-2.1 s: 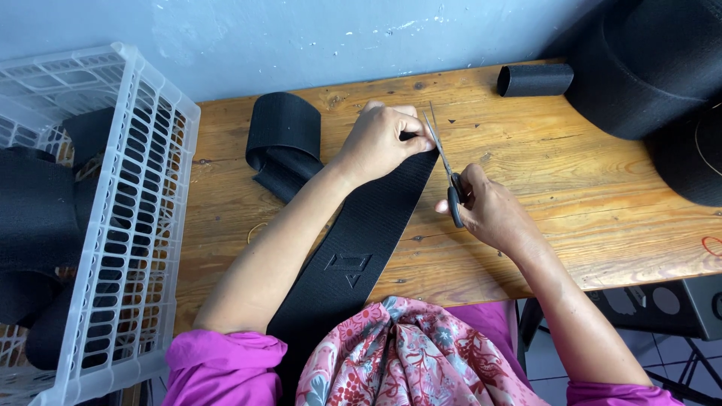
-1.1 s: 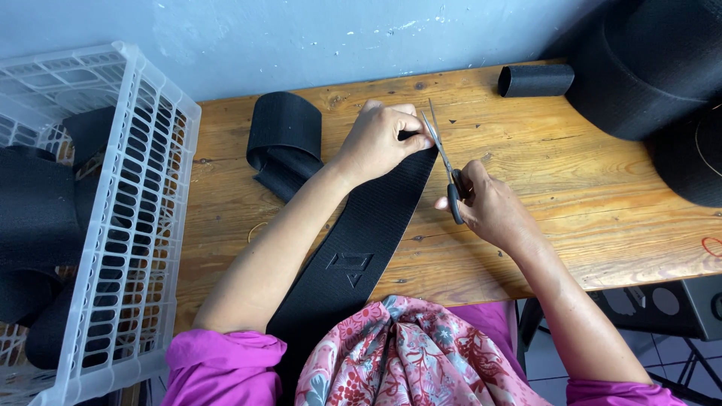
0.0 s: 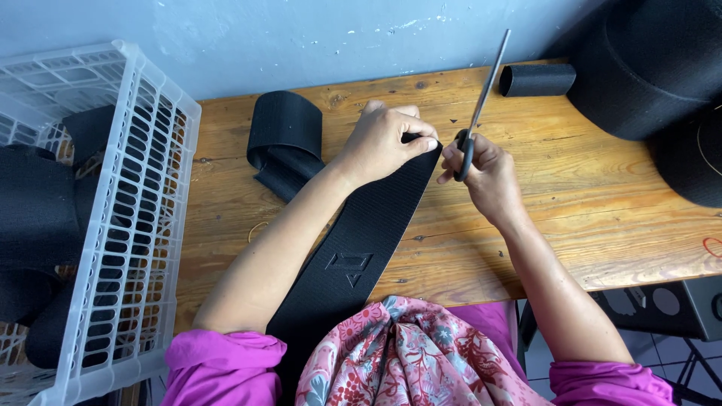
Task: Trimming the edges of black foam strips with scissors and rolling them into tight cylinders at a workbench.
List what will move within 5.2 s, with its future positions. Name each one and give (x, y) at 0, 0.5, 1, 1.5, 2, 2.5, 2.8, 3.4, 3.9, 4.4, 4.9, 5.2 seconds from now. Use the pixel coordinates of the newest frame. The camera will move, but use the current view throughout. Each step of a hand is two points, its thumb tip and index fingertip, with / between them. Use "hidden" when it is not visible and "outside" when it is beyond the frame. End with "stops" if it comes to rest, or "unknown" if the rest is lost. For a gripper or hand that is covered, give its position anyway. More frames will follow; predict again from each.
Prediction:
black-handled scissors: (473, 124) (457, 168) (448, 179) (447, 177) (448, 177) (448, 175) (476, 174) (445, 208) (458, 244) stops
left hand: (431, 143)/(435, 145) (429, 139)/(435, 142) (428, 140)/(432, 144) (426, 140)/(429, 146) (425, 138)/(427, 147) (425, 139)/(430, 143) (425, 141)/(433, 143) (437, 145)/(444, 146) (440, 148)/(444, 110) (408, 151)/(402, 149) (421, 167)/(417, 161) (377, 236)/(354, 196)
right hand: (440, 150)/(445, 155) (441, 192)/(447, 195) (439, 207)/(446, 214) (438, 207)/(451, 210) (441, 206)/(453, 211) (444, 203)/(456, 210) (478, 199)/(499, 195) (452, 221)/(455, 202) (434, 155)/(439, 148) (462, 162)/(464, 157) (430, 153)/(430, 144) (443, 131)/(445, 123)

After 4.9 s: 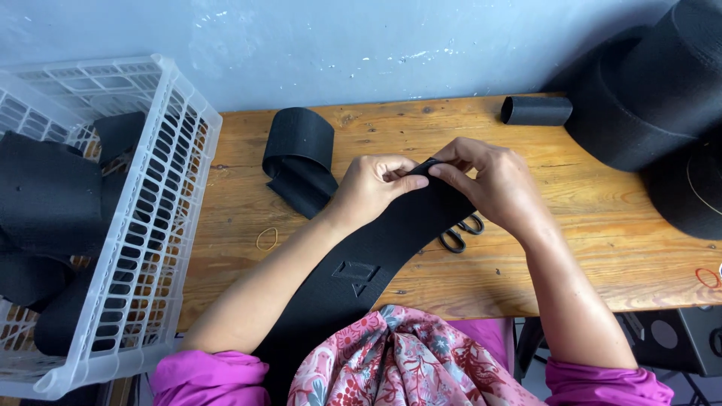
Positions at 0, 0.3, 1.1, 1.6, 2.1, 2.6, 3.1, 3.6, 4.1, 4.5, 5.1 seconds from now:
long black foam strip with logo cutout: (357, 270) (358, 271) (404, 212) (345, 125) (378, 122) (373, 133) (366, 128) (356, 129) (352, 134) stops
left hand: (426, 182)/(423, 177) (381, 244)/(361, 206) (240, 293)/(245, 274) unknown
right hand: (435, 169)/(436, 161) (448, 150)/(450, 143) (574, 103)/(589, 106) (493, 203)/(504, 204) (486, 209)/(498, 214) (489, 224)/(501, 228) (483, 222)/(489, 225) (475, 214)/(478, 218) stops

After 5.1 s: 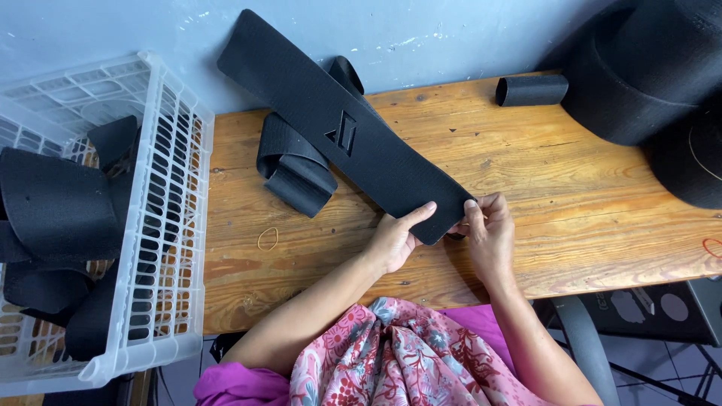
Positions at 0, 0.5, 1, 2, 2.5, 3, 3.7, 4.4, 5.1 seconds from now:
left hand: (439, 206)/(432, 200) (437, 205)/(426, 198) (433, 206)/(424, 197) (432, 208)/(422, 198) (429, 205)/(419, 195) (429, 204)/(437, 222) (469, 196)/(466, 188) (471, 198)/(464, 196) (470, 197)/(462, 195)
right hand: (473, 202)/(473, 208) (469, 206)/(466, 211) (487, 204)/(471, 208) (458, 229)/(475, 211) (463, 206)/(459, 212) (469, 205)/(469, 210) (470, 206)/(469, 212) (466, 207)/(465, 213) (445, 222)/(439, 232)

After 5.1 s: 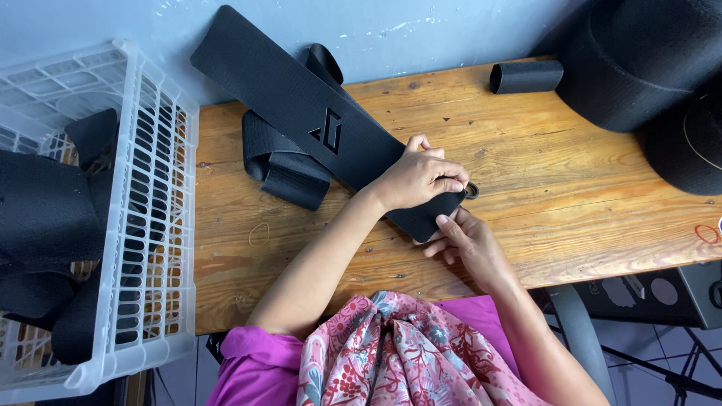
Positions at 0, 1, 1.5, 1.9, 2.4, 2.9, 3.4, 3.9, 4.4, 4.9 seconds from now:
black-handled scissors: (469, 194) (469, 194) (469, 194) (469, 194) (469, 194) (469, 194) (469, 194) (469, 194) (460, 203) (521, 179)
right hand: (439, 215)/(433, 225) (430, 224)/(431, 241) (431, 224)/(430, 239) (431, 226)/(430, 237) (430, 226)/(429, 235) (429, 224)/(429, 235) (429, 227)/(429, 237) (437, 228)/(434, 234) (458, 217)/(464, 197) (512, 203)/(508, 194)

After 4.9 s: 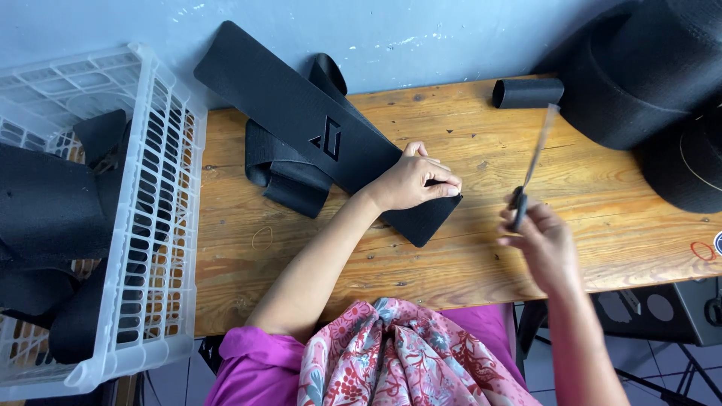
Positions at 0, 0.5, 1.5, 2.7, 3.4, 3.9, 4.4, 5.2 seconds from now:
black-handled scissors: (526, 186) (499, 183) (499, 189) (462, 222) (464, 223) (464, 221) stops
right hand: (513, 212)/(509, 204) (459, 201)/(481, 191) (458, 203)/(477, 198) (451, 245)/(464, 244) (456, 250)/(471, 246) (453, 246)/(471, 241) stops

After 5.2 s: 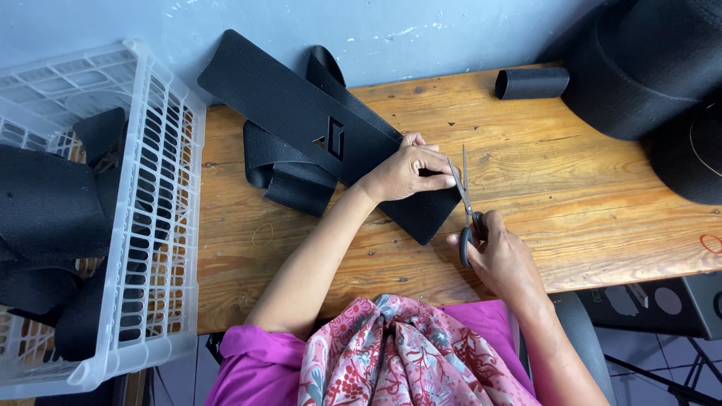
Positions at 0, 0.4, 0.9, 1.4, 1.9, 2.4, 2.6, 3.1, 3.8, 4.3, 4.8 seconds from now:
black-handled scissors: (468, 211) (469, 210) (468, 209) (467, 209) (469, 210) (469, 209) (469, 209) (470, 210) (507, 191) (475, 199) (472, 205)
right hand: (454, 237)/(478, 234) (454, 237)/(481, 235) (455, 238)/(483, 237) (455, 238)/(480, 238) (454, 238)/(481, 236) (456, 239)/(482, 237) (459, 240)/(482, 237) (459, 238)/(485, 237) (494, 220)/(525, 223) (477, 206)/(488, 203) (480, 176)/(470, 171)

